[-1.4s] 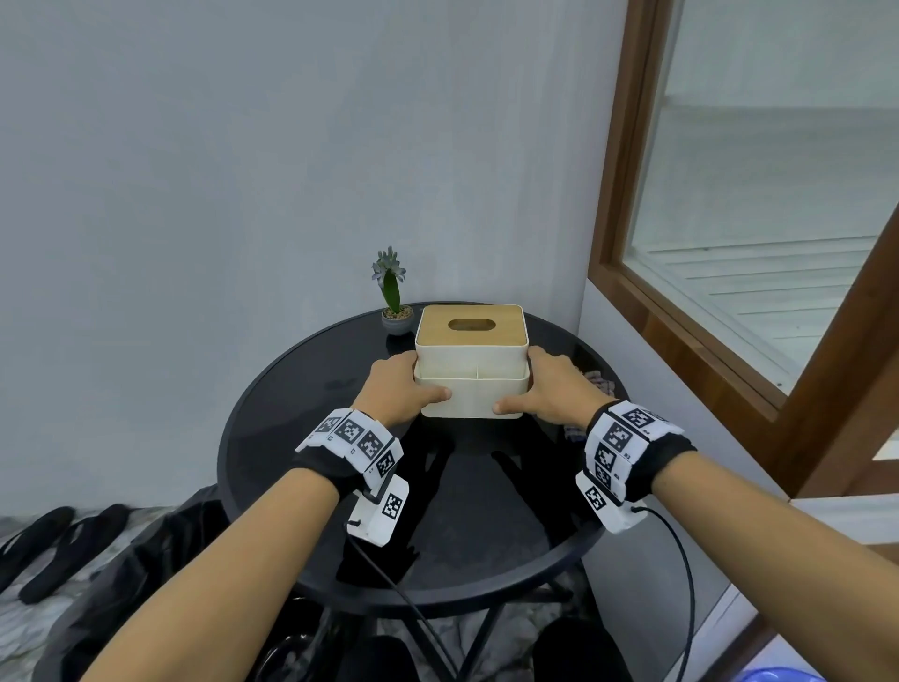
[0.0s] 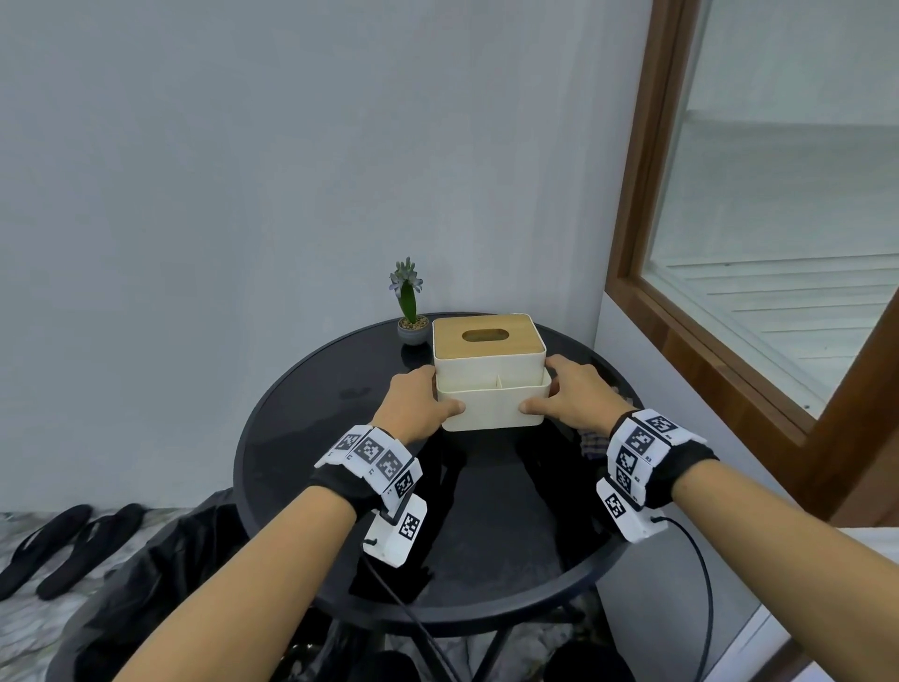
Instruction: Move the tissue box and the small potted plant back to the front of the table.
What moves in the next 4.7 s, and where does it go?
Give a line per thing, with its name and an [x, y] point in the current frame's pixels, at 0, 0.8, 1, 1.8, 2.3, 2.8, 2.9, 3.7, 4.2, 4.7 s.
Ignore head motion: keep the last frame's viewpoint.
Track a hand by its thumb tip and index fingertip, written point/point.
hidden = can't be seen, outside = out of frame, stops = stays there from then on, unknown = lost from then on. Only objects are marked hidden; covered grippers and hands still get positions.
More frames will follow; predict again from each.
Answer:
small potted plant: [410, 308] [410, 308] [410, 308] [409, 303] [400, 307] [381, 339] [382, 344] [393, 356] stops
left hand: [461, 401]/[445, 376] [413, 357]/[381, 330] [411, 346]/[379, 324] [427, 337]/[409, 327] [417, 343]/[405, 332] [396, 381]/[385, 362] [397, 386]/[385, 368] [407, 401]/[397, 378] [410, 403]/[398, 378] [408, 402]/[376, 371]
right hand: [520, 408]/[537, 369] [442, 377]/[458, 327] [435, 379]/[450, 331] stops

